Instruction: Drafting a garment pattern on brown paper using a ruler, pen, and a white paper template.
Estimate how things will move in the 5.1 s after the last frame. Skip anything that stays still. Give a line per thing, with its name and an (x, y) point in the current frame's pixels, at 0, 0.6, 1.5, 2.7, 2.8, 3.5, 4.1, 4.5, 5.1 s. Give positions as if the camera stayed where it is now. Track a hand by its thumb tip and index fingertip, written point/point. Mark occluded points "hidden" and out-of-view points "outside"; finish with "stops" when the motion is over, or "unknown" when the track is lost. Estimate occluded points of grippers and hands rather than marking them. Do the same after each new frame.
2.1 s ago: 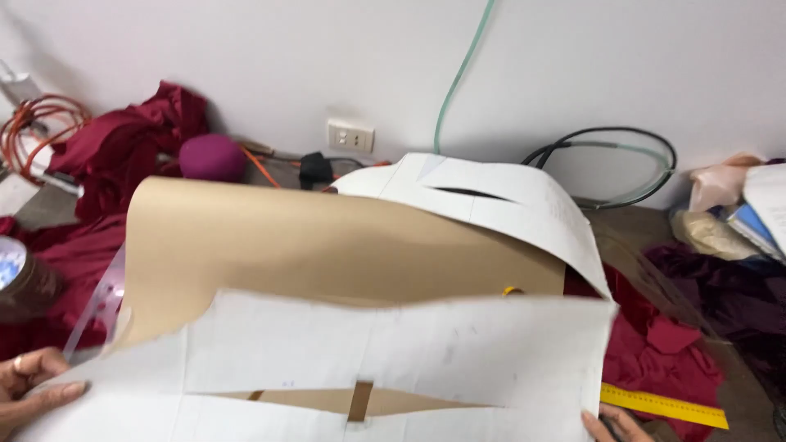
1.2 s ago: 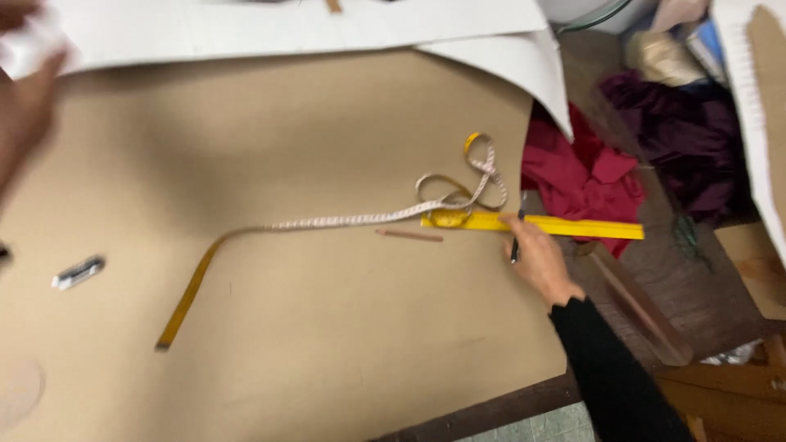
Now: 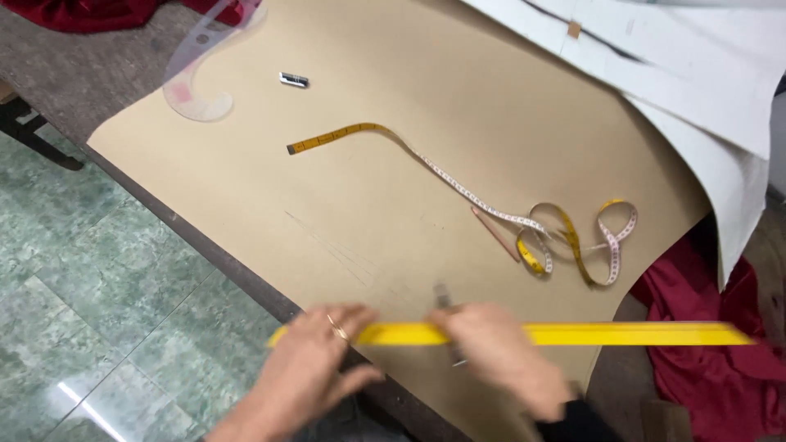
yellow straight ruler: (513, 334) (406, 359) (482, 282) (478, 292) (478, 293) (481, 286) (481, 263) stops
black pen: (450, 327) (435, 343) (542, 302) (553, 315) (554, 317) (566, 294) (448, 179) (433, 176) (448, 181)
left hand: (380, 366)/(370, 312) (350, 388)/(362, 341) (449, 274)/(445, 237) stops
right hand: (445, 338)/(449, 335) (410, 381)/(398, 341) (512, 321)/(513, 295) (515, 346)/(513, 317) (517, 348)/(513, 320) (524, 327)/(522, 292) (433, 190)/(427, 190) (421, 189)/(424, 193) (433, 195)/(434, 198)

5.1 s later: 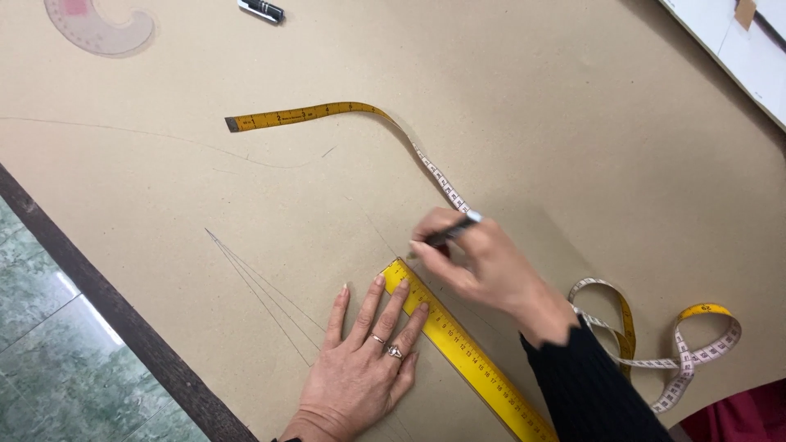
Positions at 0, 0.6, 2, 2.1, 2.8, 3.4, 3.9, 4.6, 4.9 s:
yellow straight ruler: (469, 359) (496, 398) outside outside outside outside outside outside outside
black pen: (446, 233) (531, 428) outside outside outside outside outside outside (295, 402)
left hand: (418, 356)/(428, 305) (409, 352)/(420, 301) outside outside outside outside outside outside outside
right hand: (416, 252)/(418, 253) (495, 423)/(506, 395) outside outside outside outside outside outside/(326, 430) (251, 415)/(246, 391)

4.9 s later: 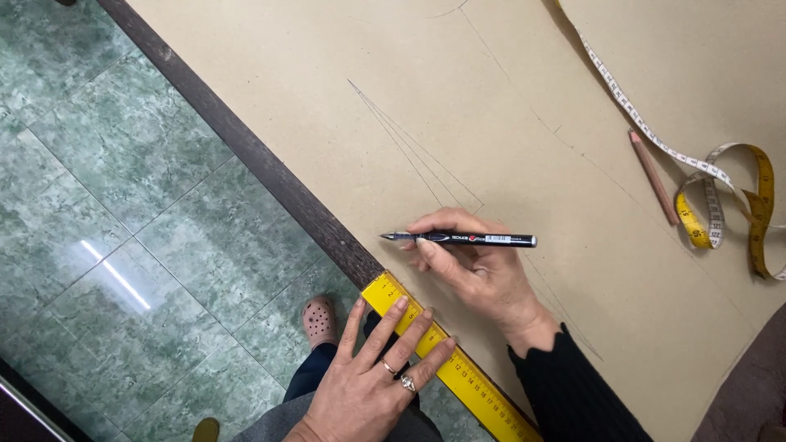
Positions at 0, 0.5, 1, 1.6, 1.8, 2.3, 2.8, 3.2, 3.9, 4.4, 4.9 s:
yellow straight ruler: (452, 365) (441, 358) (439, 357) (440, 357) (441, 356) (440, 356) (439, 356) (438, 355) (442, 352) (384, 313) (339, 282)
black pen: (461, 238) (461, 244) (454, 242) (451, 235) (449, 236) (447, 239) (447, 243) (449, 243) (469, 232) (635, 210) outside
left hand: (421, 367)/(453, 339) (449, 384)/(450, 339) (448, 384)/(450, 340) (448, 385)/(451, 339) (449, 385)/(451, 340) stops
right hand: (418, 252)/(407, 234) (418, 245)/(409, 241) (415, 252)/(407, 255) (414, 249)/(405, 253) (412, 249)/(404, 256) (407, 252)/(402, 258) (410, 256)/(404, 260) (410, 256)/(404, 260) (426, 248)/(418, 249) (605, 197)/(581, 187) outside

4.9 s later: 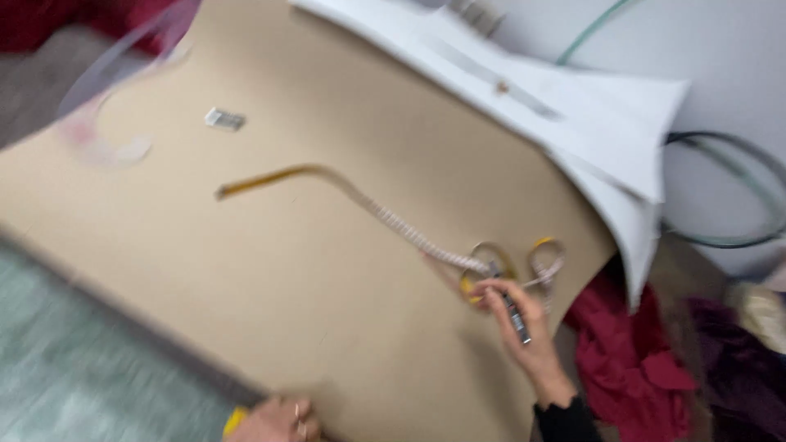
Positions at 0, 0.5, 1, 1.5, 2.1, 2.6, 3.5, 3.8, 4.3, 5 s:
yellow straight ruler: (233, 422) outside (299, 407) (289, 393) (278, 408) (277, 405) (276, 408) (281, 401) (283, 398) (278, 407)
black pen: (510, 307) (415, 330) (390, 271) (386, 268) stops
left hand: outside/(308, 439) outside outside/(284, 403) (299, 416)/(283, 385) (290, 417)/(281, 389) stops
right hand: (488, 298)/(478, 291) (392, 348)/(393, 336) (369, 284)/(365, 269) (364, 284)/(364, 257) stops

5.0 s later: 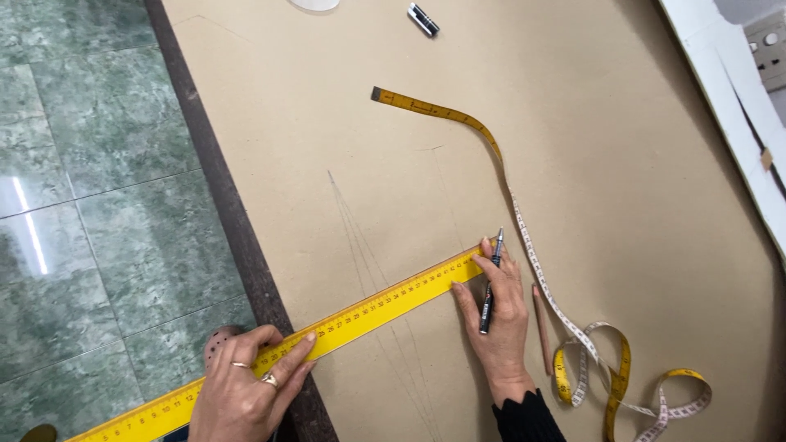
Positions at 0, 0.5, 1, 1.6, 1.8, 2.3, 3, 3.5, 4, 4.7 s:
black pen: (491, 282) (491, 283) (490, 283) (489, 283) (490, 283) (489, 284) (489, 283) (490, 284) (494, 285) (329, 309)
left hand: (304, 366)/(310, 333) (305, 366)/(312, 334) (306, 365)/(311, 334) (307, 364)/(312, 334) (307, 364)/(313, 334) (311, 375)/(318, 340) (355, 373)/(384, 321) (357, 357)/(394, 307) (356, 361)/(398, 310) (360, 356)/(360, 325)
right hand: (452, 284)/(472, 255) (453, 286)/(471, 257) (453, 286)/(470, 259) (454, 286)/(470, 259) (455, 287)/(470, 259) (454, 285)/(472, 258) (454, 286)/(470, 259) (454, 286)/(470, 259) (467, 276)/(466, 244) (302, 325)/(298, 320)

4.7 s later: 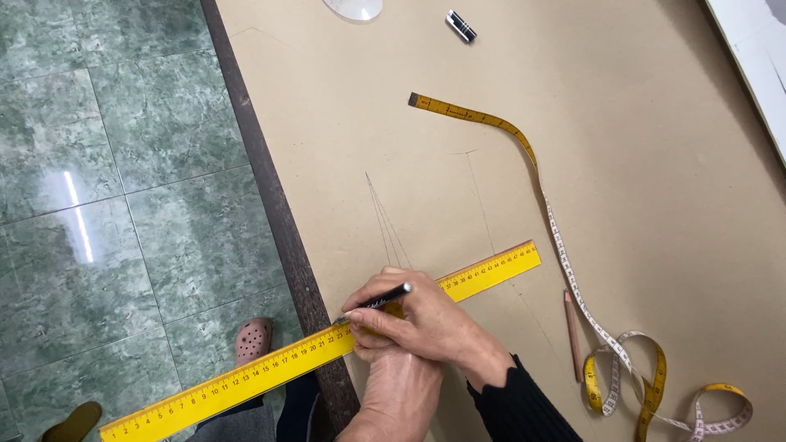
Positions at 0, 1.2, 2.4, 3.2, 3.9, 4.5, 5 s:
yellow straight ruler: (340, 338) (376, 321) (453, 400) (412, 255) (391, 288) (385, 289) (385, 289)
black pen: (373, 303) (563, 220) (545, 379) (625, 294) (574, 278) stops
left hand: (395, 351)/(395, 322) (381, 352)/(424, 309) unknown
right hand: (349, 316)/(344, 312) (538, 222)/(537, 237) (499, 410)/(523, 359) (608, 289)/(593, 258) (547, 264)/(543, 258) (545, 266)/(535, 260) (546, 266)/(536, 260)

